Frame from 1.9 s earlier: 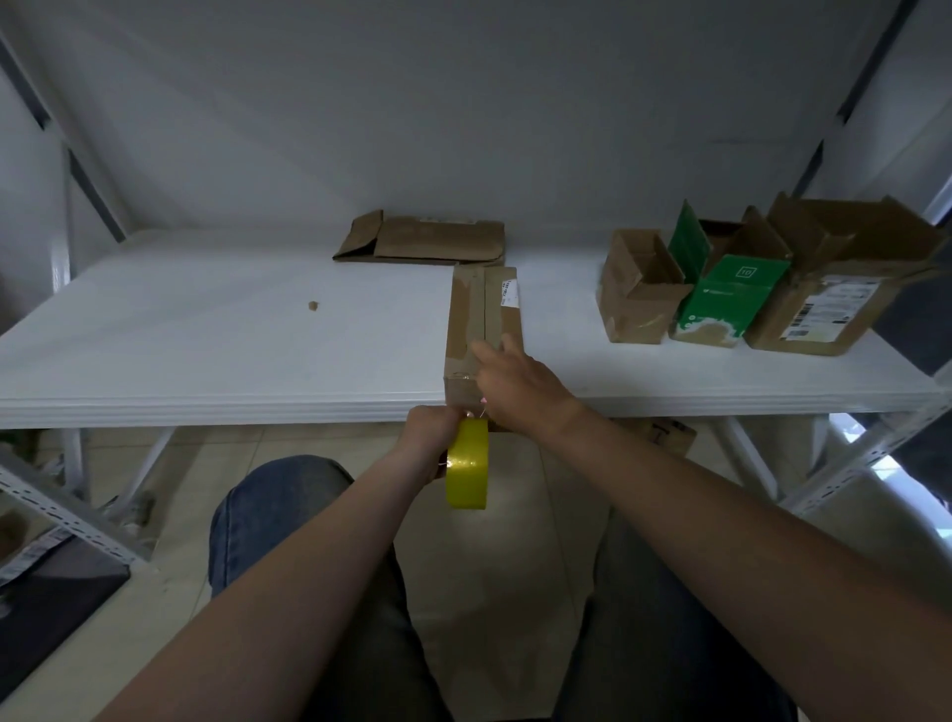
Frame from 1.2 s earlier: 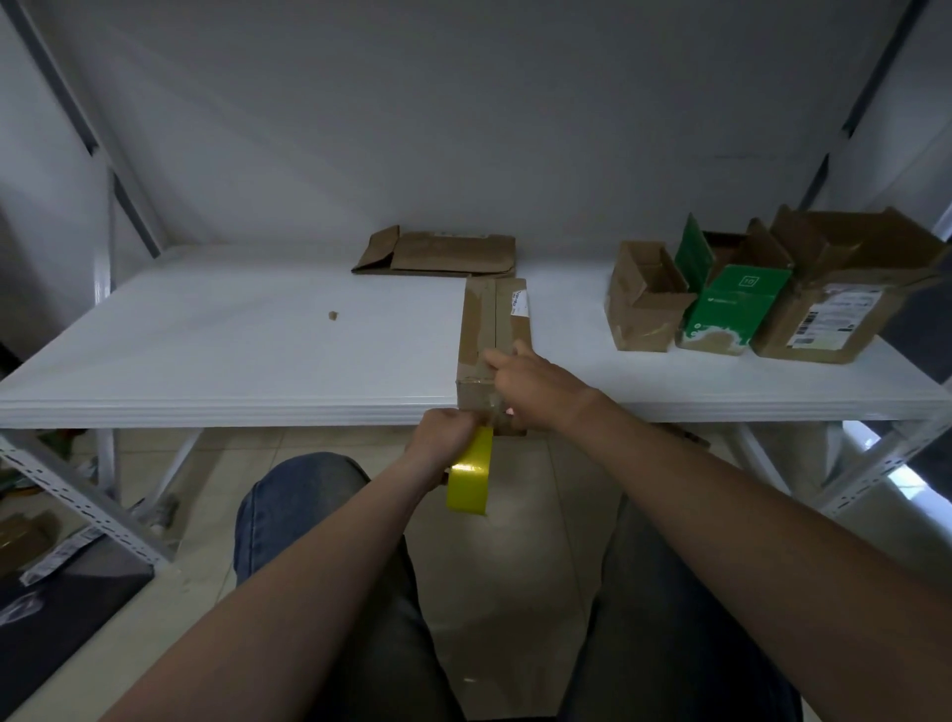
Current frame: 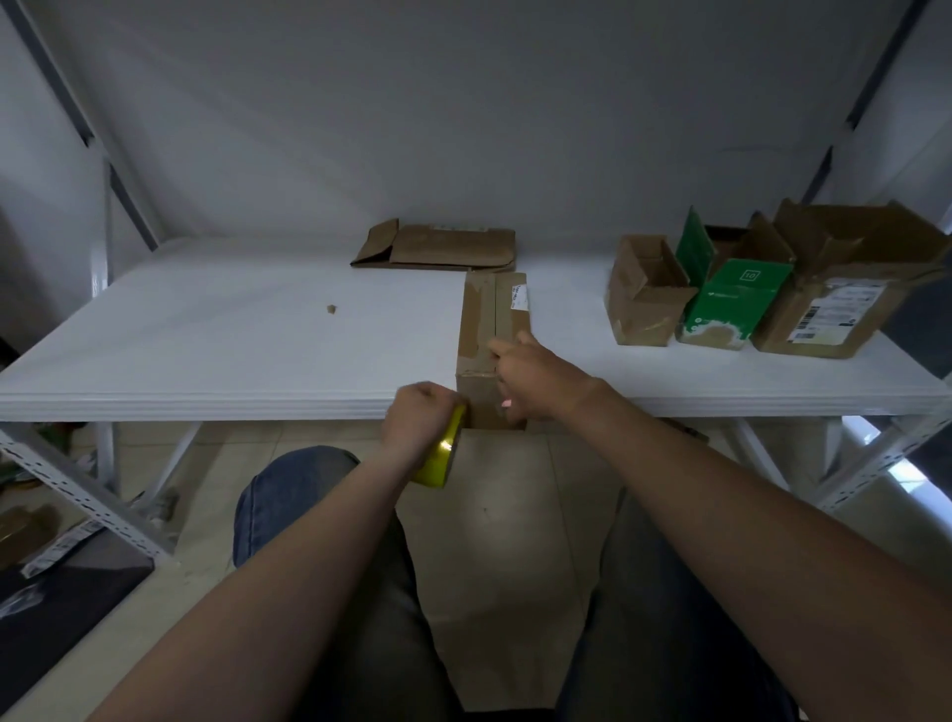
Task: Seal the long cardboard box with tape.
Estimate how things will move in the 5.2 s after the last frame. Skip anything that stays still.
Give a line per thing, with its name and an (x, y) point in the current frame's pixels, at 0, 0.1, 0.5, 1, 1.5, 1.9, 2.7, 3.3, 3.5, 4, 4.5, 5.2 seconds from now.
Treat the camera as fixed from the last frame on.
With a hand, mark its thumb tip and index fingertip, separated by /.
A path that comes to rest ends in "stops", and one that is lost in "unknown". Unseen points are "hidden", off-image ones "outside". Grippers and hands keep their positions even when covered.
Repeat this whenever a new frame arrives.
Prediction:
long cardboard box: (491, 339) (491, 342) (496, 338) (497, 337) (494, 337) (493, 337) (501, 373) stops
yellow tape roll: (440, 447) (418, 428) (445, 337) (450, 335) (446, 333) (446, 335) (488, 319) (531, 355) (524, 361) (532, 355) stops
small pink cutter: (506, 403) (508, 401) (512, 350) hidden hidden hidden hidden hidden hidden hidden hidden hidden
left hand: (452, 389)/(457, 399) (423, 369)/(428, 379) (474, 343)/(441, 328) (474, 347)/(449, 329) (477, 345)/(447, 329) (474, 346)/(445, 328) (467, 268)/(501, 263) (501, 305)/(471, 245) (515, 300)/(510, 277) (504, 288)/(511, 293) (503, 292)/(510, 298) (494, 304)/(524, 279)
right hand: (508, 407)/(516, 402) (505, 408)/(519, 402) (510, 354)/(516, 358) (543, 331)/(548, 339) (486, 400)/(490, 342) (501, 380)/(496, 354) (475, 302)/(463, 321) (518, 320)/(510, 351) (514, 345)/(514, 372) (526, 330)/(524, 362) (542, 326)/(533, 360) (523, 331)/(527, 367)

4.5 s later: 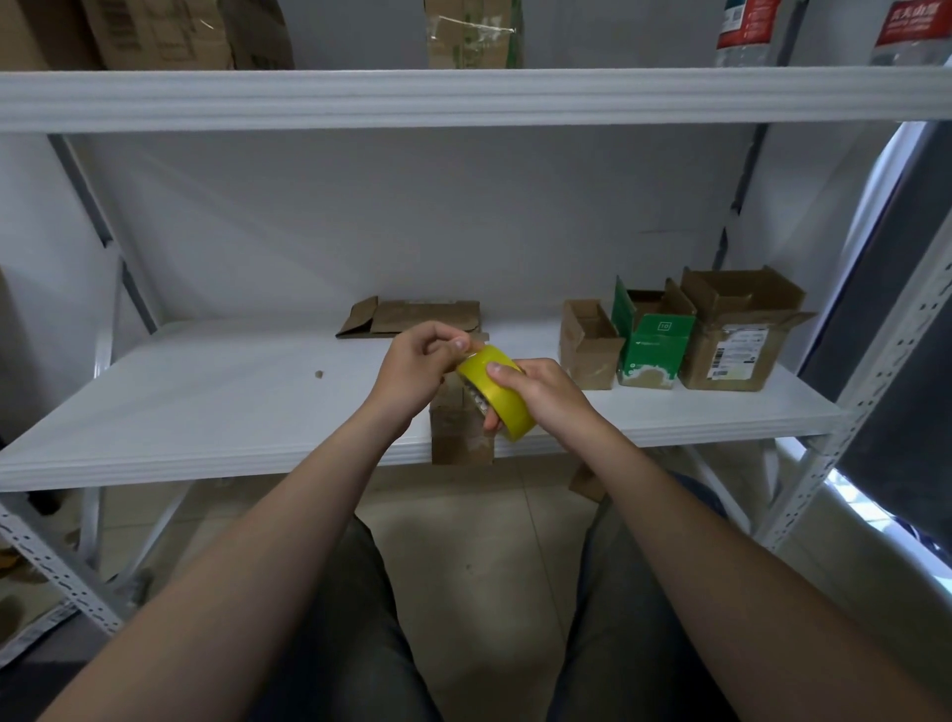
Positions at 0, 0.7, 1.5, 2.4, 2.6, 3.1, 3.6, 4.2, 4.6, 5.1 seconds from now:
long cardboard box: (455, 405) (455, 405) (455, 405) (455, 405) (455, 405) (455, 405) (455, 405) (455, 405) (455, 405) (453, 351)
yellow tape roll: (495, 392) (492, 390) (482, 409) (468, 434) (473, 438) (479, 464) (523, 427) (527, 408) (522, 397) (502, 386)
left hand: (461, 342)/(465, 345) (455, 352)/(476, 332) (461, 348)/(450, 321) (470, 356)/(479, 345) (463, 344)/(455, 334) (451, 331)/(450, 326) (385, 350)/(355, 360) (387, 407)/(369, 426) (404, 411)/(389, 420) (422, 405)/(428, 394)
right hand: (491, 365)/(488, 394) (477, 370)/(483, 399) (471, 415)/(472, 414) (451, 420)/(452, 435) (459, 416)/(457, 435) (468, 439)/(470, 474) (514, 421)/(540, 440) (507, 393)/(549, 409) (504, 389)/(543, 404) (501, 385)/(519, 394)

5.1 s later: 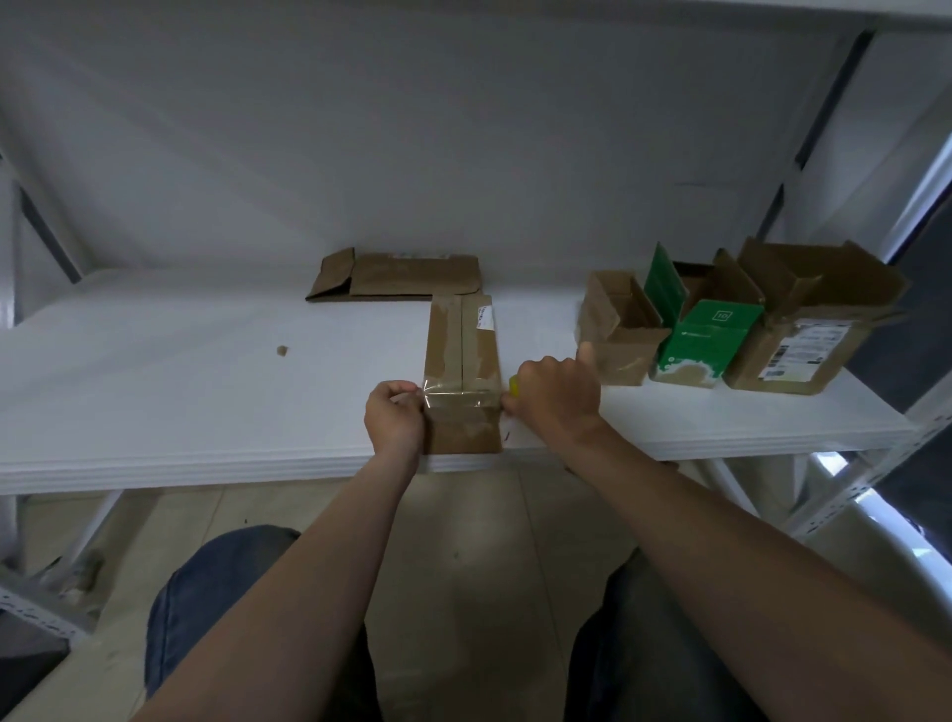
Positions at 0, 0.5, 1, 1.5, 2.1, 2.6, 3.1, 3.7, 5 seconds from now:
long cardboard box: (463, 371) (460, 357) (410, 408) (420, 432) (416, 431) (430, 417) (431, 414) (437, 413) (421, 410)
yellow tape roll: (515, 387) (510, 373) (485, 409) (491, 448) (470, 433) (484, 430) (493, 424) (496, 416) (472, 436)
left hand: (411, 403)/(418, 391) (412, 391)/(430, 396) (390, 395)/(376, 422) (399, 422)/(409, 399) (401, 428)/(363, 403) (459, 428)/(401, 443) (398, 416)/(379, 405) (441, 449)/(409, 426) (433, 456)/(427, 429)
right hand: (513, 384)/(536, 399) (497, 384)/(529, 388) (451, 428)/(485, 418) (458, 465)/(487, 441) (460, 431)/(487, 435) (467, 425)/(505, 430) (483, 424)/(510, 427) (487, 409)/(515, 421) (453, 459)/(466, 428)

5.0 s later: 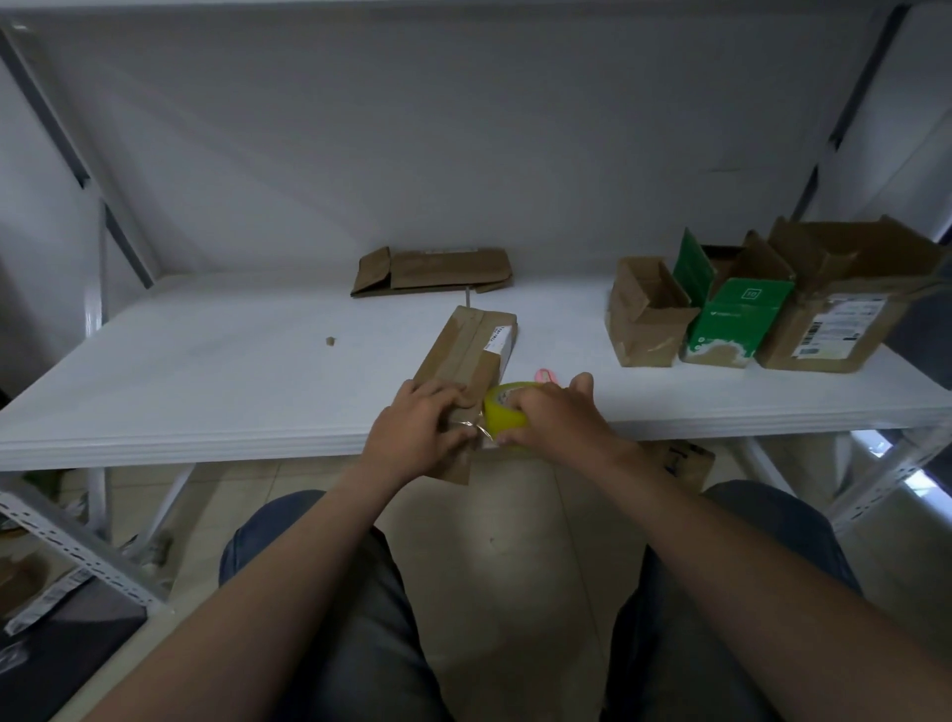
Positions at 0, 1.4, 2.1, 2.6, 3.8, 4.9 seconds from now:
long cardboard box: (464, 375) (491, 328) (544, 292) (498, 280) (509, 301) (514, 304)
yellow tape roll: (509, 409) (498, 421) (498, 357) (448, 275) (463, 343) (468, 344)
small pink cutter: (544, 375) (544, 375) (544, 375) (544, 375) (550, 388) (595, 261)
left hand: (472, 429)/(466, 405) (478, 358)/(496, 338) (495, 290)/(512, 253) (482, 204)/(455, 201) (490, 279)/(492, 219) (496, 287)/(493, 218)
right hand: (491, 429)/(502, 403) (471, 374)/(505, 309) (495, 292)/(517, 151) (485, 210)/(524, 166) (542, 374)/(561, 391) (591, 268)/(588, 282)

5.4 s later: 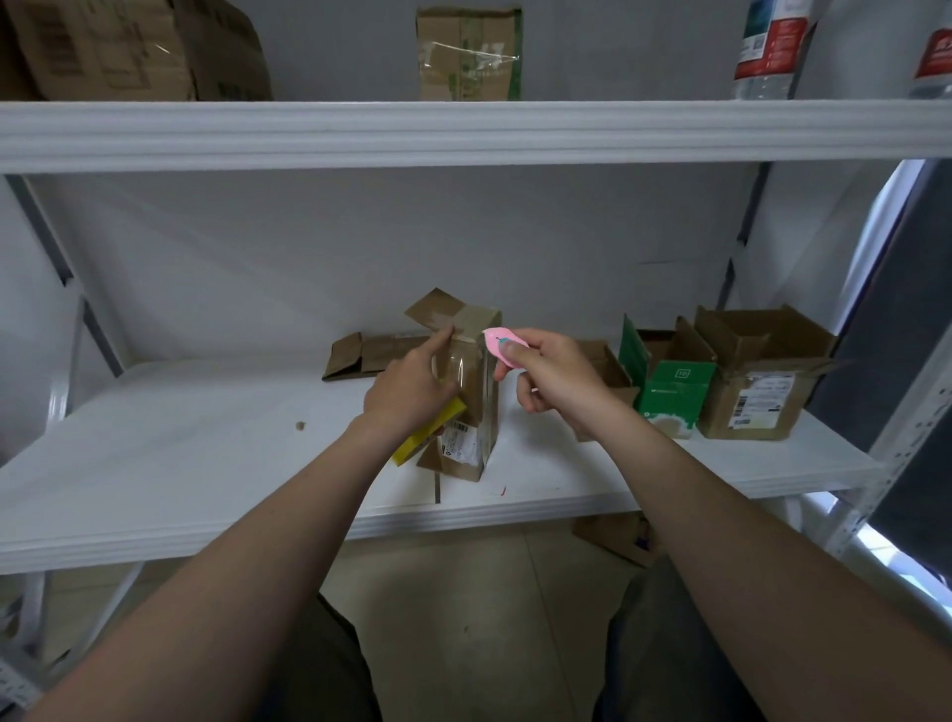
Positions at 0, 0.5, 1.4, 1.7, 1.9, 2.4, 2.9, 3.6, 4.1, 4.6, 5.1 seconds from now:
long cardboard box: (470, 392) (464, 392) (458, 401) (460, 403) (462, 408) (460, 401) (465, 392) (478, 385) (485, 390) (472, 452) (463, 454)
yellow tape roll: (428, 430) (432, 430) (427, 430) (429, 431) (430, 432) (407, 447) (422, 427) (436, 431) (431, 424) (420, 467) (411, 458)
small pink cutter: (504, 345) (476, 315) (469, 359) (463, 359) (458, 364) (480, 383) (492, 331) (522, 355) (522, 348) (495, 411) (483, 408)
left hand: (456, 376)/(449, 317) (455, 381)/(456, 321) (442, 366)/(442, 373) (441, 371)/(452, 386) (439, 368)/(452, 385) (412, 383)/(426, 398) (479, 342)/(430, 360) (470, 415)/(436, 393) (451, 352)/(435, 368) (471, 421)/(433, 423) (434, 430)/(418, 417)
right hand: (509, 346)/(493, 341) (478, 313)/(460, 306) (461, 359)/(487, 368) (455, 354)/(477, 360) (454, 357)/(467, 355) (474, 379)/(480, 368) (487, 331)/(488, 334) (514, 350)/(508, 359) (528, 348)/(529, 346) (492, 406)/(491, 414) (483, 405)/(482, 415)

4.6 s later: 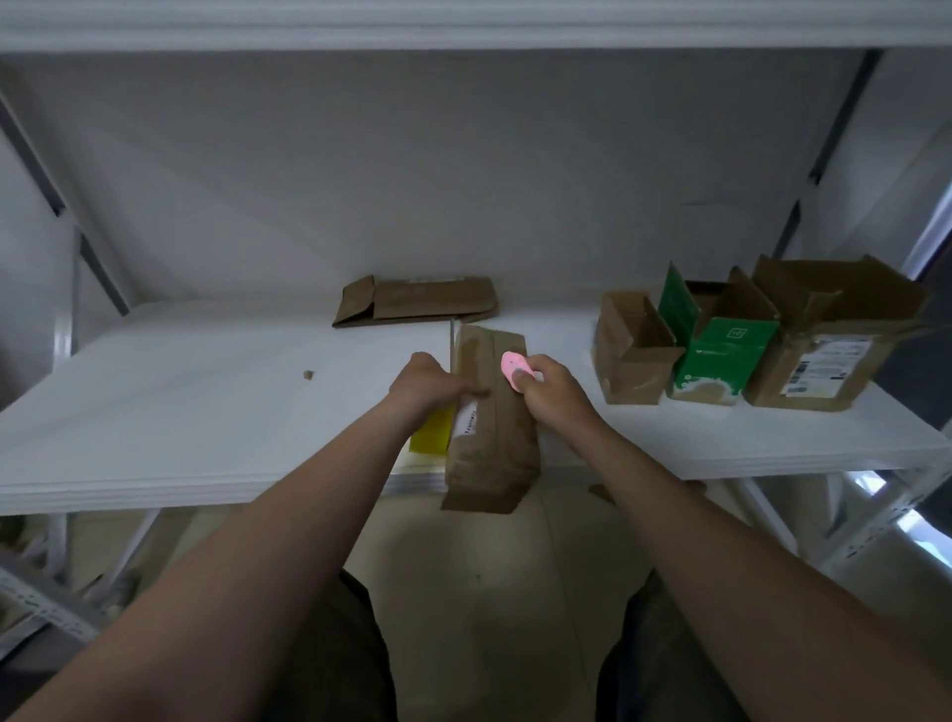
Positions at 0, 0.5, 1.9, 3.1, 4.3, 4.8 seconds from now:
long cardboard box: (491, 417) (481, 417) (495, 519) stops
yellow tape roll: (433, 427) (423, 416) (522, 425) (497, 455) (567, 481) (544, 465)
small pink cutter: (518, 369) (504, 366) hidden (583, 456) hidden hidden
left hand: (491, 380)/(448, 380) (449, 387)/(432, 373) (538, 322)/(544, 310) (469, 289)/(480, 279) (405, 433)/(410, 421) (414, 444)/(416, 435)
right hand: (515, 364)/(513, 372) (504, 362)/(502, 373) (499, 388)/(493, 407) (496, 452)/(492, 453) (537, 464)/(581, 480) (531, 447)/(565, 451)

